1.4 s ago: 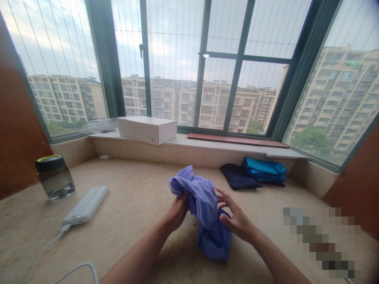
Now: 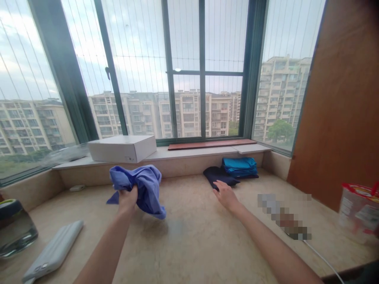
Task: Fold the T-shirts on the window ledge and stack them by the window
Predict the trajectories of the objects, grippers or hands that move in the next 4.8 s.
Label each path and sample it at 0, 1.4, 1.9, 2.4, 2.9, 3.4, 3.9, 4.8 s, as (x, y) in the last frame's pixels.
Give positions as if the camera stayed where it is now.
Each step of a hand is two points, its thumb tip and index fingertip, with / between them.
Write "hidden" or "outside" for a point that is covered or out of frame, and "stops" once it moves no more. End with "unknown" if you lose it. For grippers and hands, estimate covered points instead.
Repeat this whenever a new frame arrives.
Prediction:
dark navy garment: (218, 176) (186, 211) (190, 214) (189, 212) (187, 225) (191, 211) (203, 229) (177, 217)
right hand: (211, 187)/(211, 182) (200, 194)/(197, 192) (200, 195)/(197, 190) (186, 225)/(182, 202) (195, 208)/(196, 212) (211, 184)/(209, 194) (201, 193)/(199, 195) (216, 175)/(212, 181)

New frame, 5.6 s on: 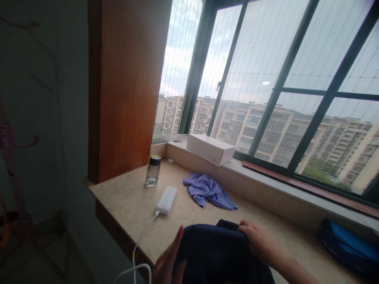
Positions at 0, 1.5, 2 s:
dark navy garment: (219, 254) (202, 186) (202, 186)
plain blue T-shirt: (351, 246) (353, 237) (291, 214)

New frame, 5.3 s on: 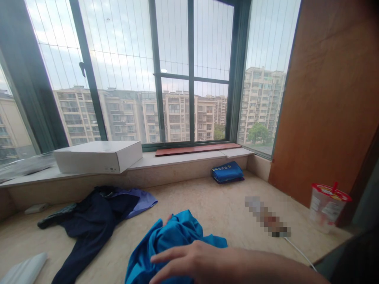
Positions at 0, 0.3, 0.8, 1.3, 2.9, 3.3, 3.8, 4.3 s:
plain blue T-shirt: hidden (158, 256) (175, 247) (99, 221) (104, 231) stops
two-tone blue T-shirt: (227, 171) (227, 171) (227, 171) (228, 170) (178, 221) (189, 223) (183, 215) (190, 224)
right hand: outside (181, 267)/(171, 226) (177, 210)/(175, 201) (220, 182)/(219, 175) (183, 222)/(178, 219) (202, 202)/(194, 203) (219, 186)/(213, 189) (192, 235)/(194, 237)

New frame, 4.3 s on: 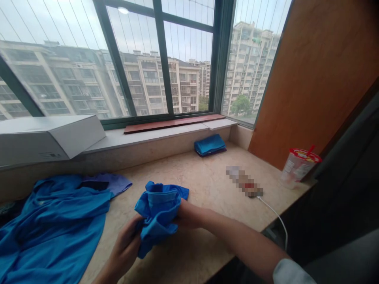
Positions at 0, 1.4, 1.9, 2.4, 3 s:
two-tone blue T-shirt: (160, 213) (160, 207) (185, 199) (138, 196) (83, 192)
right hand: (166, 220)/(168, 222) (178, 187)/(179, 191) (202, 168)/(197, 168) (176, 190)/(172, 175) (192, 145)/(194, 143)

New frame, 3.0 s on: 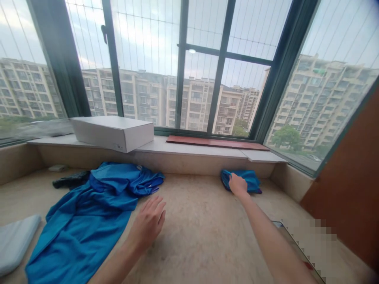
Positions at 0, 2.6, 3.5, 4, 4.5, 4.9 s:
blue T-shirt with white lettering: (240, 180) (191, 238) (187, 222) (186, 234) (133, 196) (119, 196)
turquoise T-shirt with large white print: hidden (219, 187) (219, 187) (219, 187) (219, 187) (216, 198)
left hand: (162, 213)/(166, 206) (168, 205)/(168, 211) (132, 199)/(140, 191) (176, 249)/(181, 215) (109, 201)/(90, 188) (136, 213)/(139, 213)
right hand: (226, 170)/(229, 169) (239, 198)/(232, 204) (230, 204)/(229, 195) (198, 230)/(197, 222) (192, 191)/(194, 180) (200, 195)/(202, 200)

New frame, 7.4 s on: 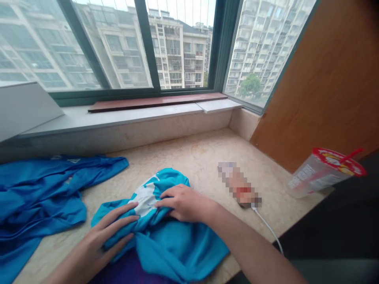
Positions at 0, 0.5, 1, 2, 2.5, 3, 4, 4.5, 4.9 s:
turquoise T-shirt with large white print: (163, 225) (164, 238) (134, 239) outside outside outside stops
deep purple T-shirt: (133, 272) (133, 272) (133, 272) hidden hidden (141, 221) (66, 280) (96, 283) outside
left hand: (129, 235)/(140, 221) (130, 237)/(141, 217) (71, 223)/(81, 211) unknown
right hand: (165, 215)/(155, 209) (169, 194)/(165, 178) (192, 167)/(189, 164) unknown

